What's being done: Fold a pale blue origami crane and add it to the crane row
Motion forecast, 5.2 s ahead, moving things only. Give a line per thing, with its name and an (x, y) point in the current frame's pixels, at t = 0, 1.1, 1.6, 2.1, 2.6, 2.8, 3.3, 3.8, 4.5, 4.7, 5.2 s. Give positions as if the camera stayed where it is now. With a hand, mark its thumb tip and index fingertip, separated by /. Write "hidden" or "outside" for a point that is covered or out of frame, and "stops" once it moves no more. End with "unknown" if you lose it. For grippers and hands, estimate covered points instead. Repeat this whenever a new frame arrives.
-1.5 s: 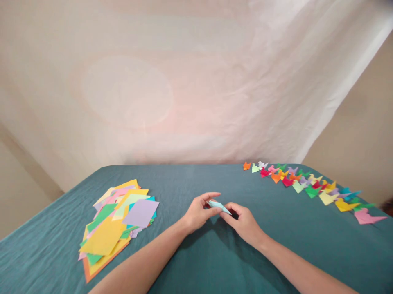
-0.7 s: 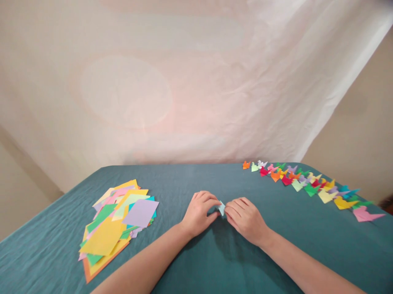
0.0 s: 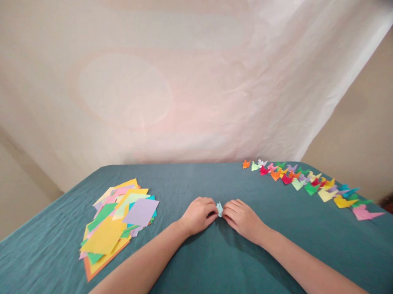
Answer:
left hand: (217, 216)/(218, 216) (216, 208)/(222, 204) (215, 224)/(224, 213) (217, 229)/(223, 213) (215, 224)/(223, 210) (214, 223)/(222, 210) (214, 223)/(223, 211) (217, 228)/(222, 214) stops
right hand: (224, 215)/(224, 218) (223, 211)/(225, 215) (224, 210)/(225, 215) (230, 216)/(219, 216) (224, 213)/(220, 212) (222, 211)/(221, 208) (223, 210)/(224, 215) stops

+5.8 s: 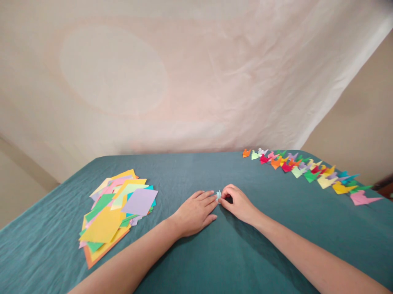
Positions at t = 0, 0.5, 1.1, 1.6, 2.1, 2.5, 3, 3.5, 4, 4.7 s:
left hand: (218, 218)/(221, 203) (217, 218)/(220, 205) (218, 216)/(220, 203) (220, 218)/(221, 204) (220, 216)/(223, 200) (221, 211)/(223, 197) (222, 212)/(222, 194) (215, 200)/(212, 196) (216, 202)/(213, 199) (218, 206)/(216, 204)
right hand: (221, 199)/(223, 201) (231, 201)/(220, 202) (228, 208)/(220, 205) (232, 209)/(221, 206) (231, 207)/(221, 205) (232, 207)/(221, 205) (231, 208)/(223, 208) (226, 205)/(221, 207) (236, 197)/(226, 196) (225, 204)/(227, 206)

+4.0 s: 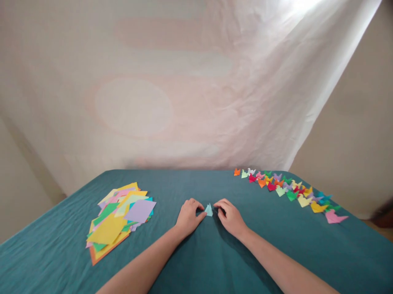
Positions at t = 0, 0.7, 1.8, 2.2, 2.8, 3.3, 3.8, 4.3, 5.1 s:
left hand: (205, 213)/(203, 210) (206, 217)/(205, 215) (206, 211)/(207, 210) (205, 213)/(205, 210) (206, 214)/(206, 212) (206, 215)/(207, 216) (207, 216)/(207, 216) (209, 215)/(209, 214) (209, 215)/(210, 217)
right hand: (221, 209)/(213, 208) (212, 215)/(213, 216) (213, 211)/(213, 216) (213, 212)/(211, 215) (212, 216)/(211, 216) (210, 215)/(209, 217) (211, 215)/(212, 218) (212, 211)/(209, 214) (211, 210)/(211, 214)

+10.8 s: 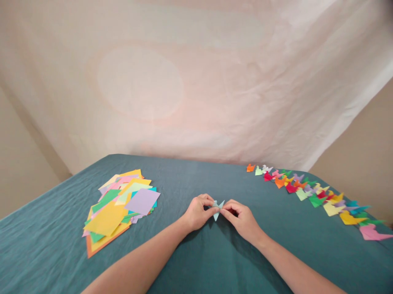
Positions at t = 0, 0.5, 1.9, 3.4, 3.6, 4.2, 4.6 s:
left hand: (218, 209)/(216, 215) (219, 211)/(215, 217) (218, 208)/(219, 209) (219, 205)/(218, 209) (219, 206)/(219, 209) (219, 209)/(222, 208) (221, 211)/(222, 209)

